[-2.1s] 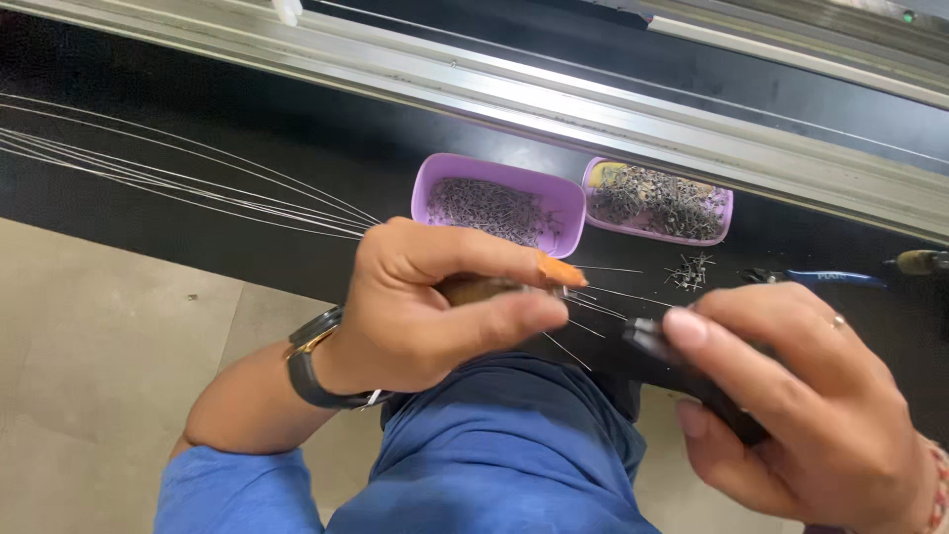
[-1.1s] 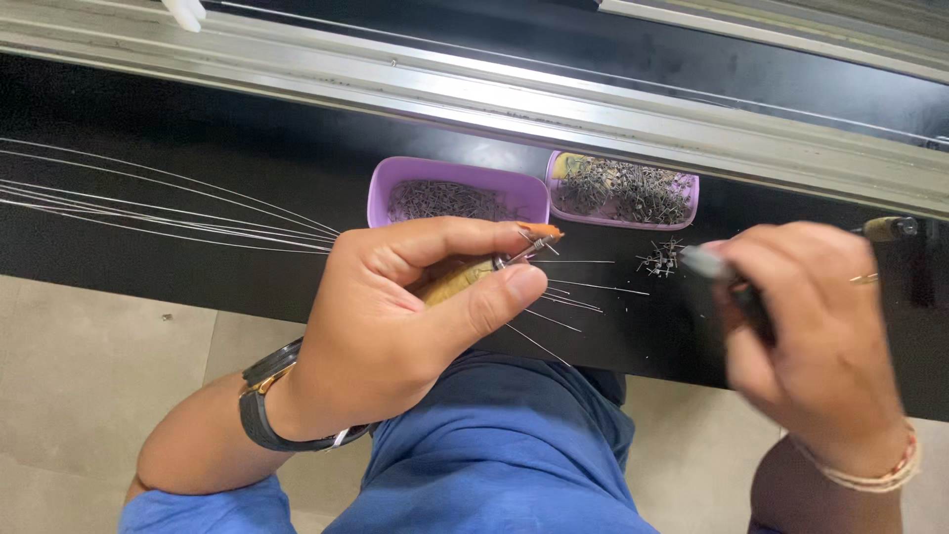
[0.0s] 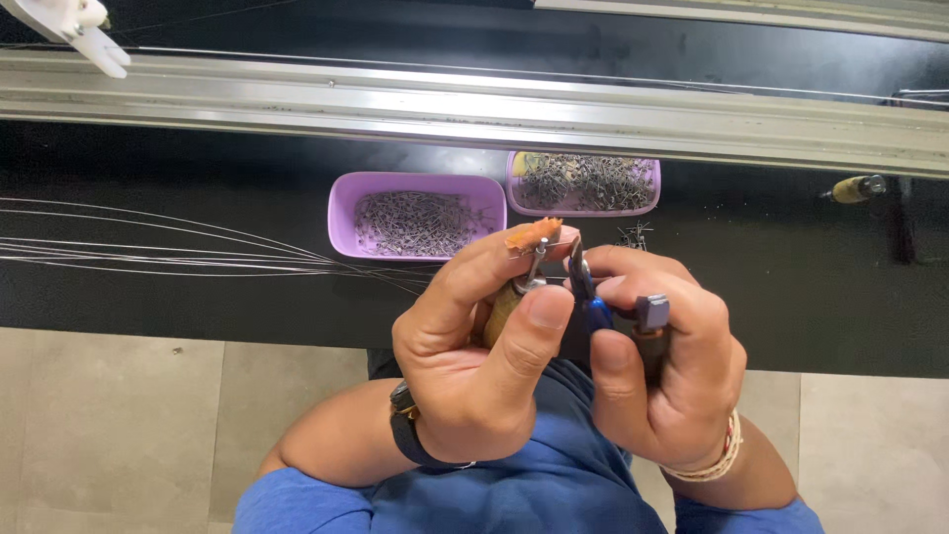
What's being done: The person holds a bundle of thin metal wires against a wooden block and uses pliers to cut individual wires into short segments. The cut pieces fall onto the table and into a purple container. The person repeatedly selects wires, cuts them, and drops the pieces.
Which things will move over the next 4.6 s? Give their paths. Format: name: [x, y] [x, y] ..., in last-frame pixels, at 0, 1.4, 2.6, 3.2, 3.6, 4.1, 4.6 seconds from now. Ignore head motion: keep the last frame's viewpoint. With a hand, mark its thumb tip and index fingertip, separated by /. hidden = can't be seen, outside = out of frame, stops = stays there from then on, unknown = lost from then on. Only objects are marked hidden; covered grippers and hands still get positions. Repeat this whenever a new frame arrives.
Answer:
black-handled flat-nose pliers: [651, 329] [746, 242] [667, 270] [636, 272] [642, 300] [601, 306] [610, 341]
blue-handled wire cutters: [592, 303] [747, 210] [743, 231] stops
wooden-handled pin tool: [507, 307] [358, 246] hidden [537, 316] [462, 280] [456, 289] [456, 306]
small wire piece: hidden hidden [613, 304] [566, 271] [531, 247] [540, 250] [552, 281]
left hand: [553, 303]/[534, 255] [378, 216]/[388, 178] [576, 327]/[584, 305] [555, 321]/[592, 303] [513, 285]/[524, 243] [518, 291]/[531, 248] [520, 316]/[534, 277]
right hand: [608, 340]/[623, 292] [731, 243]/[749, 239] [628, 311]/[635, 267] [607, 307]/[605, 268] [642, 354]/[628, 253] [591, 348]/[608, 266] [632, 380]/[591, 292]

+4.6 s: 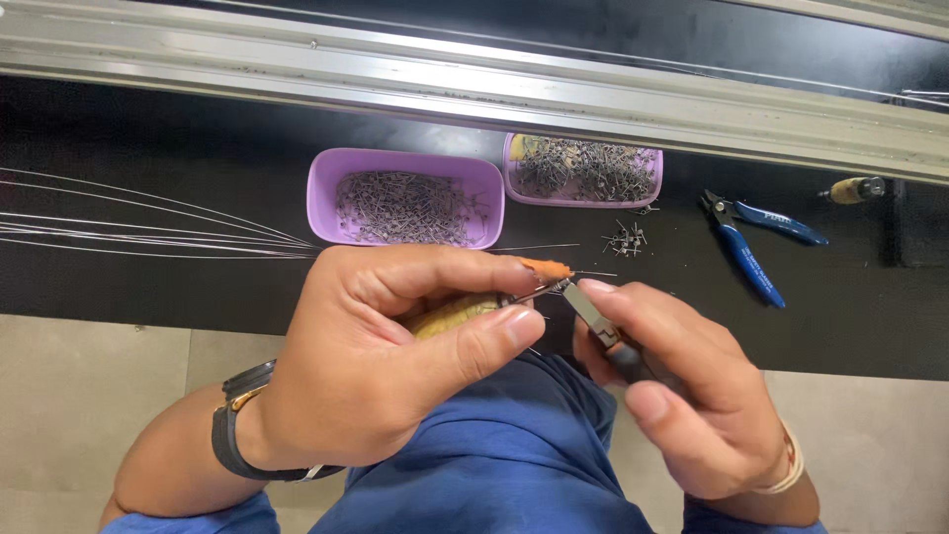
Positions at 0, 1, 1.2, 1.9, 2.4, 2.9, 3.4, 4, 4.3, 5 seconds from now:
black-handled flat-nose pliers: [617, 349] [619, 344] [595, 345] [618, 350] [595, 374] [654, 380] [567, 446] [599, 381] [583, 338] [648, 315]
wooden-handled pin tool: [460, 311] [479, 302] [483, 300] [444, 314] [443, 332] [393, 360] [380, 371] [364, 385] [386, 308] [413, 305]
small wire piece: [562, 285] [544, 247] [545, 264] [544, 280] [555, 322] [482, 361] [430, 487] [449, 418] [478, 275] [505, 280]
left hand: [531, 325]/[546, 282] [524, 307]/[530, 285] [521, 320]/[527, 298] [515, 326]/[527, 285] [531, 344]/[533, 318] [493, 391]/[464, 358] [410, 506]/[423, 470] [457, 432]/[460, 357] [469, 316]/[470, 279] [497, 308]/[509, 276]
right hand: [640, 392]/[597, 294] [614, 391]/[630, 299] [588, 378]/[602, 298] [620, 406]/[611, 298] [611, 407]/[582, 333] [657, 416]/[645, 345] [565, 453]/[524, 457] [603, 418]/[573, 373] [588, 379]/[575, 288] [623, 336]/[635, 250]

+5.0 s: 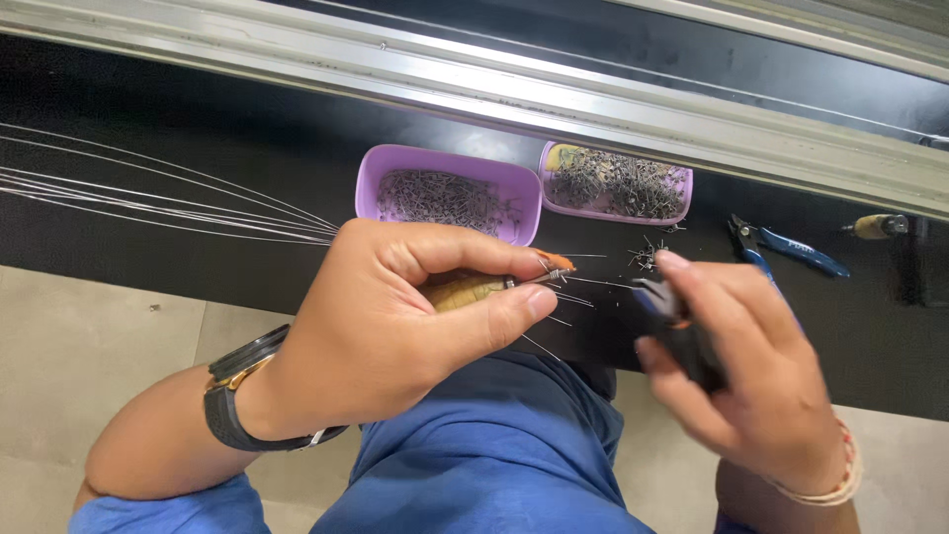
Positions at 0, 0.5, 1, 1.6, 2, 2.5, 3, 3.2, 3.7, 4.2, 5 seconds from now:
black-handled flat-nose pliers: [679, 326] [798, 291] [713, 394] [666, 381] [733, 303] [764, 272] [684, 264] [686, 262] [781, 271] [730, 288] [799, 417]
blue-handled wire cutters: [768, 248] [765, 277] [718, 334] [665, 326] [729, 263] [763, 234] [839, 246] stops
wooden-handled pin tool: [467, 291] [491, 288] [500, 292] [510, 298] [516, 301] [369, 213] [382, 222] [400, 245] [542, 343] [559, 353] [589, 369]
small wire piece: [556, 274] [577, 276] [619, 317] [600, 308] [590, 303] [498, 238] [429, 190] [446, 212] hidden hidden hidden
small wire piece: hidden hidden hidden hidden hidden hidden hidden hidden [707, 291] [680, 326] [690, 337]
left hand: [548, 299]/[559, 271] [563, 288]/[576, 273] [606, 326]/[614, 317] [583, 321]/[592, 321] [585, 315]/[593, 308] [394, 187]/[421, 155] [410, 205]/[419, 181] [431, 224]/[436, 202] [583, 339]/[603, 311] [636, 350]/[677, 328] [663, 380]/[680, 330]
right hand: [652, 346]/[672, 262] [762, 302]/[800, 270] [724, 358]/[732, 343] [701, 338]/[692, 340] [724, 318]/[747, 269] [736, 266]/[749, 252] [691, 270]/[673, 253] [697, 274]/[678, 250] [717, 290]/[749, 255] [698, 325]/[696, 282] [706, 355]/[790, 382]

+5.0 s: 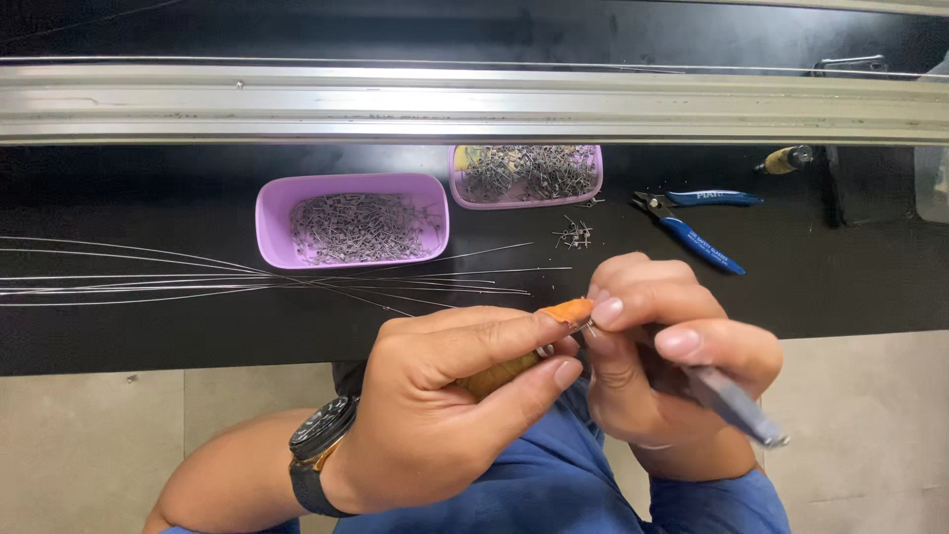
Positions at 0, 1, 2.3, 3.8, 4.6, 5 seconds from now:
black-handled flat-nose pliers: [694, 380] [561, 315] [556, 338] [580, 365] [504, 435] [532, 359]
wooden-handled pin tool: [497, 372] [416, 328] [424, 318] [384, 353] [334, 364] [309, 370]
small wire piece: [587, 320] [514, 284] [498, 272] [474, 326] [391, 491] [398, 364]
left hand: [571, 368]/[575, 316] [484, 338]/[491, 286] [465, 338]/[474, 313] [479, 380]/[468, 316] [363, 513]/[371, 474] [397, 395]/[387, 320]
right hand: [608, 334]/[678, 348] [557, 345]/[571, 279] [561, 382]/[567, 298] [592, 431]/[558, 321] [510, 414]/[464, 441] [553, 408]/[518, 340]

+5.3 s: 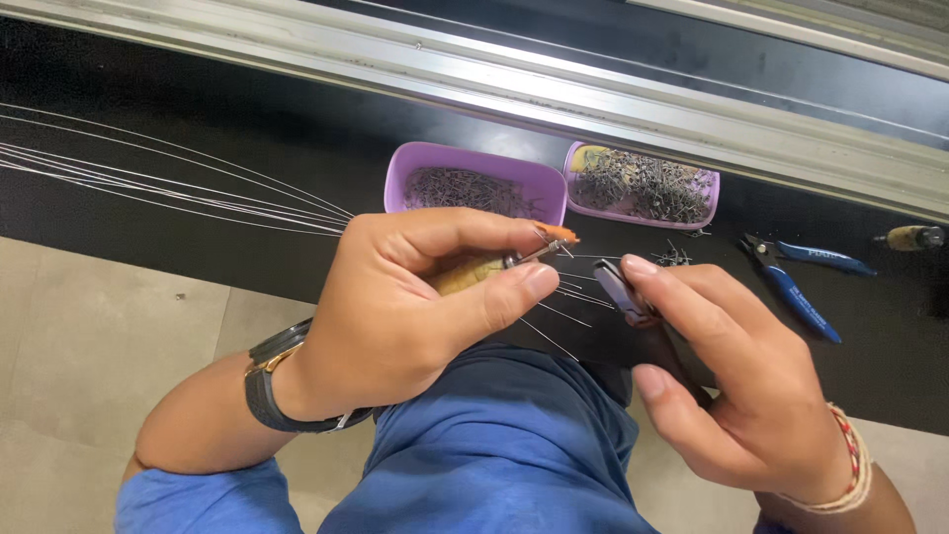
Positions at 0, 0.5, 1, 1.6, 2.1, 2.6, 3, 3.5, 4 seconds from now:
black-handled flat-nose pliers: [644, 322] [653, 324] [845, 305] [736, 342] [715, 336] [710, 336] [763, 221] [710, 287] [775, 285]
blue-handled wire cutters: [787, 267] [787, 267] [802, 281] [708, 304] [694, 288] [705, 288] [731, 206] [828, 252] [828, 252]
wooden-handled pin tool: [472, 273] [486, 284] [504, 270] [586, 294] [584, 287] [596, 291] [396, 300] [413, 227] [465, 273]
small wire piece: [559, 246] [578, 262] [581, 226] [633, 234] [634, 229] [647, 231] [436, 217] hidden hidden
left hand: [545, 280]/[551, 245] [563, 290]/[570, 260] [566, 275]/[570, 234] [636, 299]/[619, 247] [639, 285]/[624, 232] [650, 289]/[642, 229] [440, 267]/[425, 211] [438, 206]/[453, 164] [512, 263]/[511, 214]
right hand: [649, 366]/[642, 273] [644, 378]/[643, 268] [793, 305]/[842, 290] [697, 350]/[709, 297] [672, 334]/[704, 291] [667, 337]/[697, 295] [735, 224]/[769, 194] [720, 294]/[707, 276] [723, 271]/[752, 259]

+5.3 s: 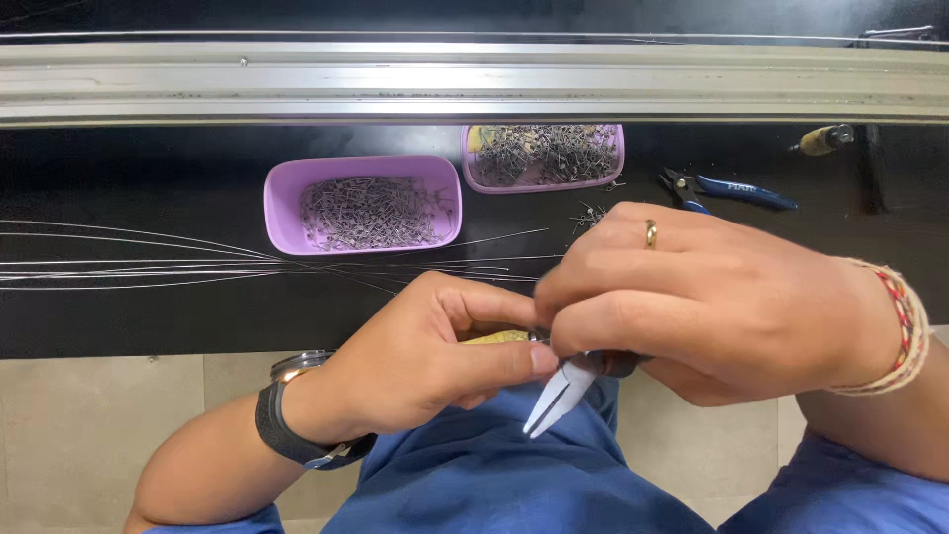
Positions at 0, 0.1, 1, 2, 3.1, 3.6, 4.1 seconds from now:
black-handled flat-nose pliers: [587, 365] [624, 305] [558, 307] [586, 342] [578, 338] [559, 355] [608, 349]
wooden-handled pin tool: [497, 338] [488, 331] [400, 323] [401, 350] [386, 333] [386, 331] [342, 368]
small wire piece: hidden hidden [509, 271] [524, 307] [486, 286] [507, 303] [430, 361]
left hand: [555, 359]/[579, 357] [541, 347]/[573, 314] [474, 328]/[483, 273] [474, 361]/[489, 307] [452, 338]/[473, 288] [475, 327]/[486, 301] [444, 386]/[413, 357]
right hand: [612, 316]/[565, 340] [619, 299]/[585, 282] [557, 344]/[569, 271] [602, 391]/[573, 296] [595, 408]/[563, 283] [573, 399]/[546, 304] [616, 388]/[593, 305]

